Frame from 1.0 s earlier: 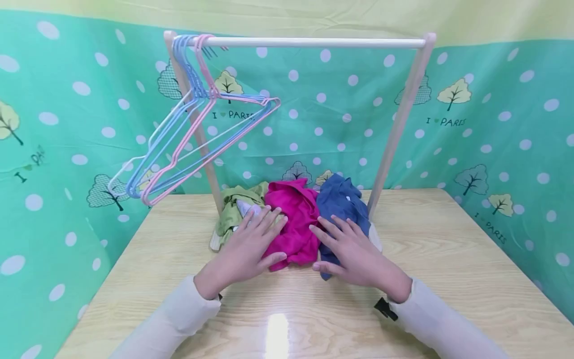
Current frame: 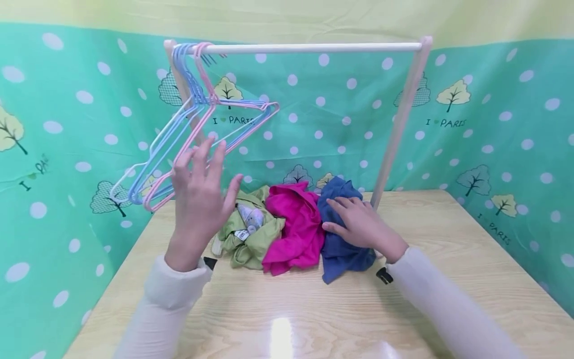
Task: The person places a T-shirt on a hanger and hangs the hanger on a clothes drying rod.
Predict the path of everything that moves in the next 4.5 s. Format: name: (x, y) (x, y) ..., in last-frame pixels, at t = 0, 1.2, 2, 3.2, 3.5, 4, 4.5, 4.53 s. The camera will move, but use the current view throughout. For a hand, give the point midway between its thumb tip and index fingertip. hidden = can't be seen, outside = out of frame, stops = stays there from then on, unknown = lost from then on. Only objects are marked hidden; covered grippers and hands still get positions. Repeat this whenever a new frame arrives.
pink wire hanger: (213, 109) (217, 106) (206, 103) (260, 124) (266, 131) (261, 128) stops
left hand: (228, 158) (175, 156) (164, 149) (196, 163) stops
right hand: (323, 214) (336, 187) (337, 185) (337, 175) (336, 189) (334, 195) stops

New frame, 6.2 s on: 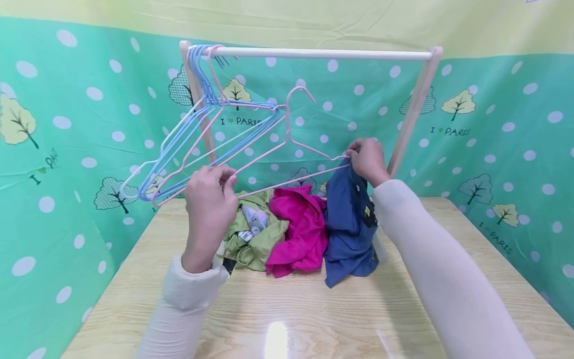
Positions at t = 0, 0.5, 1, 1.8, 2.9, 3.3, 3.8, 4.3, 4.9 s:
pink wire hanger: (289, 142) (298, 147) (289, 146) (297, 148) (293, 145) (300, 146) (303, 144) (310, 145) (314, 144)
dark blue T-shirt: (350, 226) (349, 224) (349, 226) (347, 226) (348, 225) (346, 221) (346, 219) stops
left hand: (231, 177) (242, 181) (233, 181) (238, 180) (231, 177) (240, 178) (242, 178) (251, 179) (255, 177)
right hand: (346, 149) (335, 147) (336, 162) (329, 163) (332, 165) (321, 154) (326, 150) (315, 148) (314, 146)

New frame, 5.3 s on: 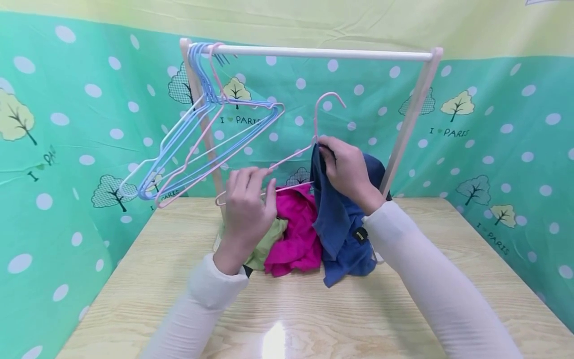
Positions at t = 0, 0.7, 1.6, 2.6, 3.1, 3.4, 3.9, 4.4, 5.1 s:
pink wire hanger: (316, 144) (314, 146) (310, 152) (328, 142) (341, 137) (344, 138) (349, 138) (347, 140) (336, 136)
dark blue T-shirt: (344, 215) (344, 216) (344, 218) (339, 220) (326, 215) (318, 213) (307, 209) (308, 215) (312, 215)
left hand: (269, 176) (314, 210) (315, 238) (304, 219) (276, 195) (262, 187) (240, 173) (250, 186) (256, 167)
right hand: (315, 144) (315, 149) (311, 154) (327, 144) (338, 137) (341, 139) (344, 143) (342, 144) (335, 137)

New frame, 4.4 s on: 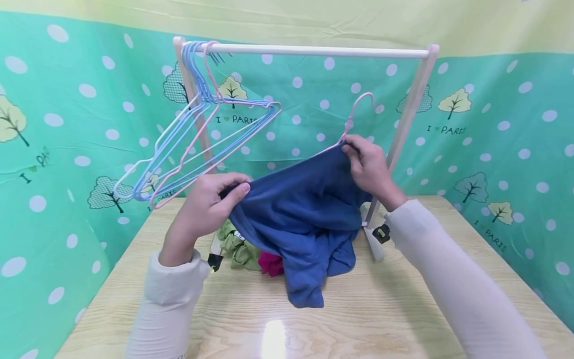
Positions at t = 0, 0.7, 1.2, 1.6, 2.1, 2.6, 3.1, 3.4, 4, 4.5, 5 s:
pink wire hanger: (343, 139) (333, 134) (349, 121) (351, 125) (346, 133) (336, 134) (341, 137) (339, 142) (330, 142) (326, 144) (308, 151)
dark blue T-shirt: (305, 214) (309, 215) (308, 202) (298, 201) (288, 205) (292, 208) (289, 207) (284, 207) (287, 210) (292, 212) (295, 216)
left hand: (246, 186) (252, 166) (249, 179) (228, 174) (216, 173) (228, 180) (216, 183) (207, 173) (222, 171) (233, 175) (248, 179)
right hand: (339, 143) (331, 136) (346, 124) (348, 129) (340, 137) (334, 138) (338, 138) (335, 143) (328, 145) (322, 146) (309, 154)

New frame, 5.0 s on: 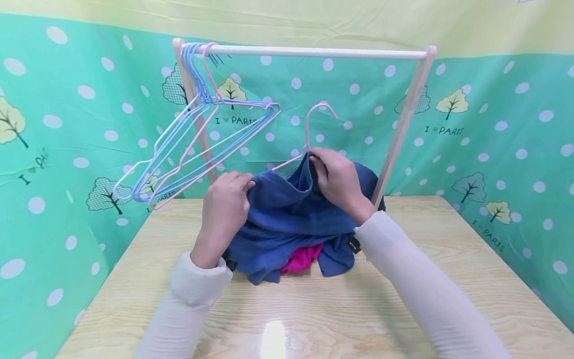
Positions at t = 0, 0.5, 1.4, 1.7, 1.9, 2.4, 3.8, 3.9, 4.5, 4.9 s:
pink wire hanger: (307, 152) (297, 148) (292, 144) (289, 145) (289, 144) (291, 145) (313, 122) (321, 115) (333, 106) (340, 110)
dark blue T-shirt: (294, 216) (290, 212) (287, 207) (286, 207) (288, 207) (287, 210) (287, 197) (287, 185) (289, 178) (286, 182)
left hand: (248, 180) (236, 176) (229, 172) (223, 170) (225, 170) (229, 172) (203, 162) (209, 169) (195, 179) (175, 177)
right hand: (308, 155) (321, 155) (340, 153) (349, 155) (351, 158) (354, 163) (374, 163) (377, 162) (384, 159) (393, 158)

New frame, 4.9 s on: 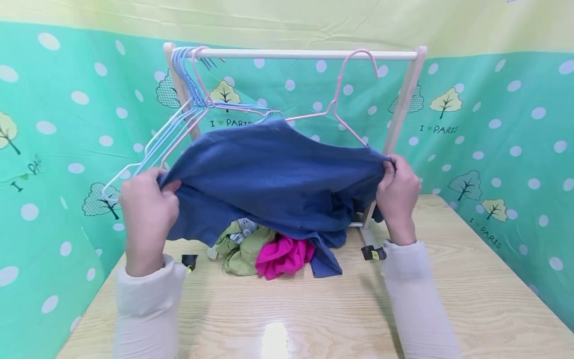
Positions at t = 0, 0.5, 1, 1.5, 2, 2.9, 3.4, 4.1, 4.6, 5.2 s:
pink wire hanger: (333, 111) (317, 121) (305, 127) (286, 140) (292, 158) (288, 157) (291, 156) (310, 163) (315, 169) (300, 166)
dark blue T-shirt: (280, 183) (282, 195) (286, 197) (284, 204) (283, 211) (283, 209) (285, 210) stops
left hand: (168, 180) (188, 181) (202, 165) (209, 171) (209, 177) (206, 177) (211, 178) (230, 186) (235, 191) (226, 205)
right hand: (386, 158) (380, 159) (371, 162) (358, 165) (345, 177) (342, 182) (345, 170) (304, 183) (303, 173) (282, 168)

